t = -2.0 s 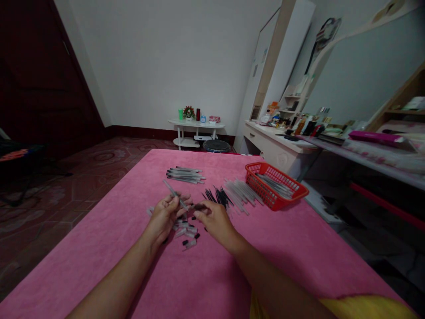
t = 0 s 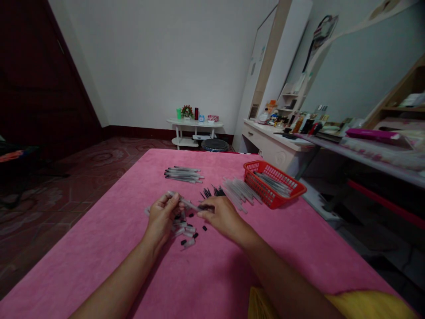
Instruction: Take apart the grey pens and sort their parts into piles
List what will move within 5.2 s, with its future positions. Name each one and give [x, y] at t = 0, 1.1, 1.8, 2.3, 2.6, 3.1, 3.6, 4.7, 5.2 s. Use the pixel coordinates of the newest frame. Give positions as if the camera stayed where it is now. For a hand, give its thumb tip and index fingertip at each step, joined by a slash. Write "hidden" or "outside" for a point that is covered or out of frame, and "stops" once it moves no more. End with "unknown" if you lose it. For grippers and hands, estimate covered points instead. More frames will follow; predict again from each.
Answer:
grey pen: [185, 202] [228, 208] [233, 194] hidden hidden hidden hidden hidden hidden
grey pen: hidden hidden hidden hidden hidden [182, 179] [187, 186] [181, 200] [168, 195]
grey pen: hidden hidden hidden hidden hidden hidden [178, 183] [179, 194] [179, 194]
left hand: [180, 196]/[178, 197] [192, 205]/[192, 203] [205, 236]/[201, 232] [202, 222]/[205, 216] [191, 212]/[195, 208] [189, 211]/[194, 210] [194, 213]/[194, 207] [187, 199]/[185, 198] [175, 195]/[178, 191]
right hand: [199, 213]/[197, 209] [227, 215]/[229, 209] [232, 205]/[233, 206] [225, 203]/[228, 203] [209, 196]/[206, 194] [192, 183]/[190, 180] [196, 188]/[195, 189] [192, 213]/[190, 218] [184, 221]/[185, 217]

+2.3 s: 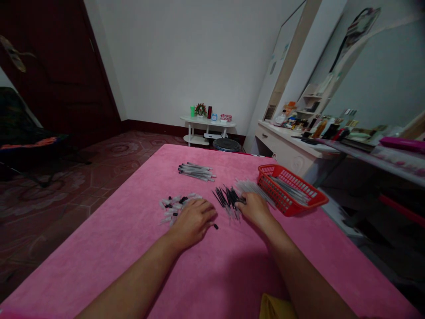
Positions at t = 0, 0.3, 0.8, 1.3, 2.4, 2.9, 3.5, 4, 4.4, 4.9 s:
grey pen: hidden hidden [195, 176] [200, 183] [195, 196] [183, 190] [204, 199] stops
grey pen: hidden hidden hidden [191, 180] [195, 190] stops
left hand: [214, 221]/[218, 215] [203, 210]/[207, 206] [202, 208]/[206, 207] [207, 211]/[206, 205] [202, 196]/[199, 195] [190, 191]/[192, 187] [197, 203]/[201, 198] stops
right hand: [237, 204]/[240, 204] [221, 196]/[219, 193] [204, 181]/[203, 178] [209, 186]/[207, 187] [205, 210]/[203, 215] [197, 217]/[198, 214] [217, 197]/[218, 204] [216, 200]/[216, 199] stops

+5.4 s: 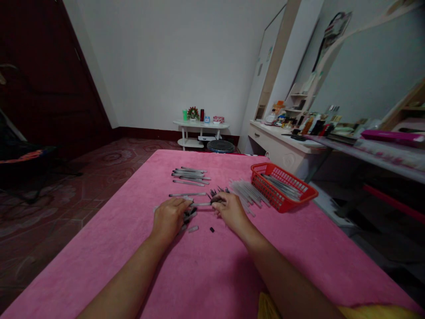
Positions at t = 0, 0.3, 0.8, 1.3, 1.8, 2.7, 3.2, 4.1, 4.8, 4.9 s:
grey pen: [199, 204] [195, 202] [198, 207] [189, 199] [160, 192] [229, 184] [251, 194] hidden hidden hidden
right hand: [215, 205]/[211, 204] [216, 206]/[211, 204] [208, 207]/[208, 206] [203, 203]/[204, 211] [226, 201]/[225, 202] [234, 193]/[234, 192] [254, 193]/[255, 192] [205, 195]/[203, 191] [191, 214]/[193, 222] [189, 213]/[193, 225]

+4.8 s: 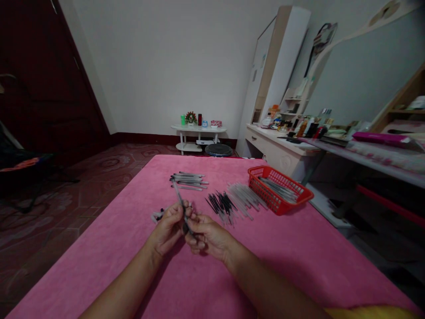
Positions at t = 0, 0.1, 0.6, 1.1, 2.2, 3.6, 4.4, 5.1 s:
grey pen: [182, 204] [182, 203] [172, 191] [196, 206] [195, 207] [188, 205] [194, 193] [187, 205]
left hand: [185, 208]/[188, 205] [189, 208]/[190, 206] [177, 198]/[177, 195] [186, 212]/[190, 206] [186, 214]/[190, 207] [177, 213]/[185, 206] [182, 205]/[180, 188] [176, 208]/[185, 201]
right hand: [187, 219]/[190, 228] [186, 219]/[190, 230] [185, 234]/[188, 232] [208, 200]/[209, 211] [207, 206]/[206, 205] [205, 222]/[200, 221] [211, 201]/[211, 205] [220, 213]/[222, 219]

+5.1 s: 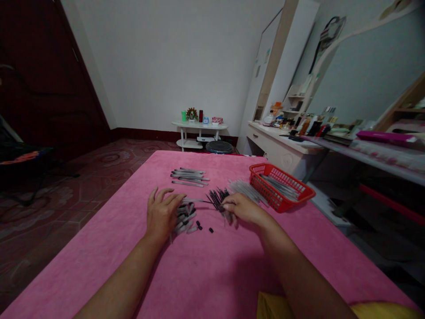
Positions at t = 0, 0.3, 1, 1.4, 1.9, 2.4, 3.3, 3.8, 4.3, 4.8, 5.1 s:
grey pen: [189, 200] [187, 194] [204, 202] [242, 187] hidden hidden hidden hidden hidden hidden hidden
grey pen: [187, 183] [187, 183] [187, 183] [187, 183] [187, 183] [187, 183] [187, 183] [187, 183] [185, 181] [190, 201] [190, 208]
left hand: [177, 204]/[186, 196] [178, 202]/[184, 196] [196, 212]/[201, 207] [195, 211]/[201, 205] [196, 211]/[201, 206] [195, 211]/[199, 205] [194, 210]/[199, 205] [196, 210]/[201, 208] [196, 210]/[200, 210] [188, 205]/[196, 193] [195, 211]/[202, 205]

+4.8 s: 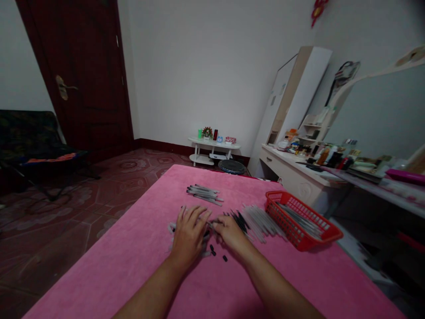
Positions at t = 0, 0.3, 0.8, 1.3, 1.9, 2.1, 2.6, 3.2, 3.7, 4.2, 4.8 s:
grey pen: [208, 222] [210, 230] [207, 238] [191, 221] [201, 218] [203, 220] [206, 223] [205, 223] [206, 224] [206, 224] [198, 218]
left hand: [205, 226]/[214, 214] [211, 233]/[218, 228] [213, 241]/[214, 240] [189, 218]/[196, 214] [193, 210]/[191, 211] [195, 211]/[193, 212] [198, 213]/[195, 214] [199, 214]/[195, 214] [199, 214]/[195, 214] [199, 214]/[196, 216] [194, 211]/[191, 213]
right hand: [213, 224]/[211, 229] [218, 234]/[218, 241] [216, 243]/[221, 250] [214, 251]/[215, 247] [209, 250]/[209, 247] [218, 229]/[214, 239] [218, 232]/[218, 240] [217, 235]/[218, 234] [218, 233]/[218, 238] [216, 233]/[219, 238] [220, 237]/[222, 240]

